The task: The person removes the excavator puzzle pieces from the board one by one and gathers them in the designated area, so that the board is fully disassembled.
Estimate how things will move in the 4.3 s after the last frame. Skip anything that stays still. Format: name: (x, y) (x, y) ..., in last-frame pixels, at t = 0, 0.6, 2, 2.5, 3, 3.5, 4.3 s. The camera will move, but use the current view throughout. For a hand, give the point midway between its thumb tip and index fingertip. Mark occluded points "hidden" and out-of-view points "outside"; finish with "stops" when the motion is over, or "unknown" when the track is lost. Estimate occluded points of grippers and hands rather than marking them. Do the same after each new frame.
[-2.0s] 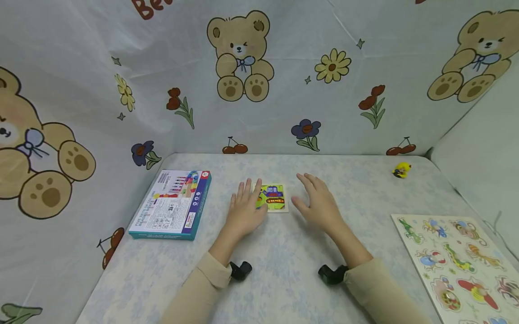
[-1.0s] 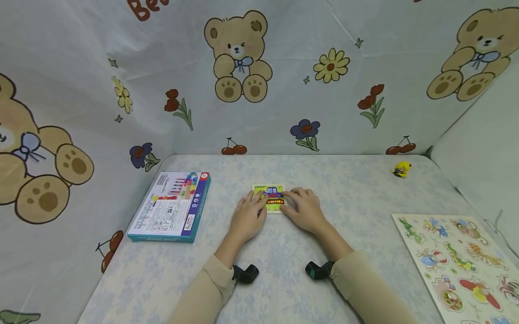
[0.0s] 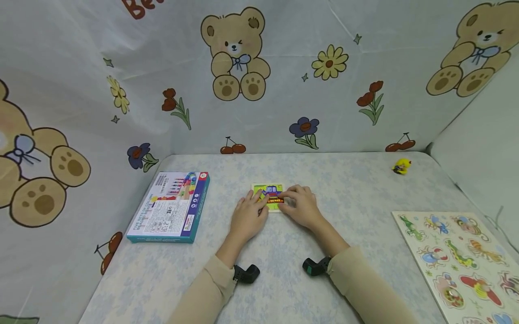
yellow-green puzzle corner piece with red track: (277, 205) (278, 204) (353, 206) stops
right hand: (281, 201) (282, 199) (357, 201) (356, 202) (326, 198) (283, 202) (276, 205)

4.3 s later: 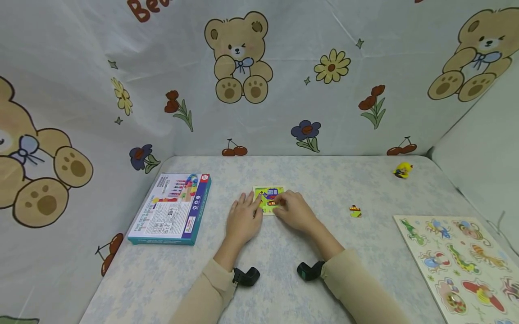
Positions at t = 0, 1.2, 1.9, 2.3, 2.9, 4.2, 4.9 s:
yellow-green puzzle edge piece with track end: (270, 209) (316, 202) (330, 207) stops
right hand: (277, 207) (323, 199) (337, 204) (338, 204) (331, 199) (296, 197) (285, 190)

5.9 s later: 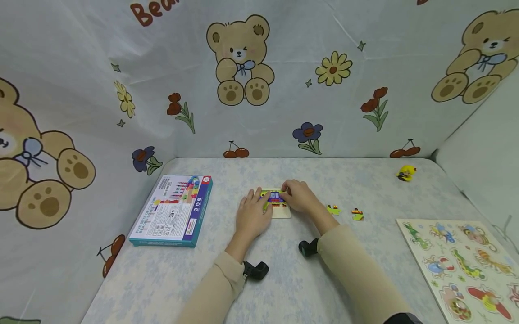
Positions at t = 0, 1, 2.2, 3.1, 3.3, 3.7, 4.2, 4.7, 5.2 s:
yellow-green puzzle corner piece with cab window: (280, 193) (279, 194) (281, 192) (298, 187) (314, 187) (342, 190) (353, 194) stops
right hand: (285, 194) (284, 195) (283, 194) (299, 186) (314, 186) (343, 190) (355, 195) (354, 197) (346, 193)

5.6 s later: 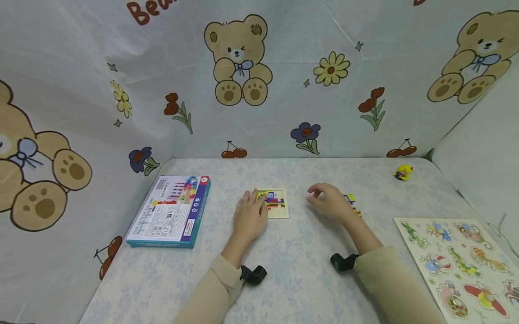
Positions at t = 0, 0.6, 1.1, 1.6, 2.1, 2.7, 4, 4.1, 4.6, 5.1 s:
purple and red excavator body puzzle piece: (280, 202) (279, 202) (279, 202) (280, 202) (301, 207) (341, 225) (358, 231) stops
right hand: (311, 196) (283, 201) (283, 203) (286, 202) (305, 207) (346, 225) (351, 222) (345, 219) (304, 201) (281, 195)

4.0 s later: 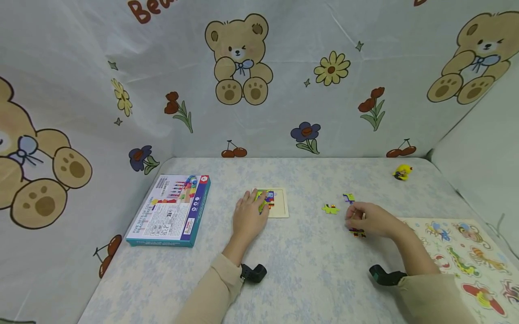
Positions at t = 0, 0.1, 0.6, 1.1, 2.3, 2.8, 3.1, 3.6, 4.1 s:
yellow-green puzzle edge piece with blue window: (270, 193) (270, 193) (270, 193) (270, 193) (268, 194) (268, 193) (270, 189) (306, 187) (326, 191)
right hand: (351, 222) (345, 219) (304, 200) (281, 194) (275, 194) (275, 192) (276, 188) (312, 187) (333, 190)

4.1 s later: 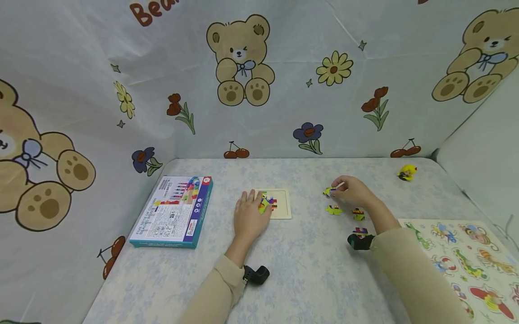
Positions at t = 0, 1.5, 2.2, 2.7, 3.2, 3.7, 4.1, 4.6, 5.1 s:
purple, red and green puzzle center piece: (272, 203) (272, 203) (271, 202) (272, 201) (286, 205) (326, 222) (336, 227) (337, 229) (338, 231)
right hand: (336, 191) (298, 197) (273, 203) (274, 202) (288, 203) (328, 221) (338, 226) (338, 228) (313, 208)

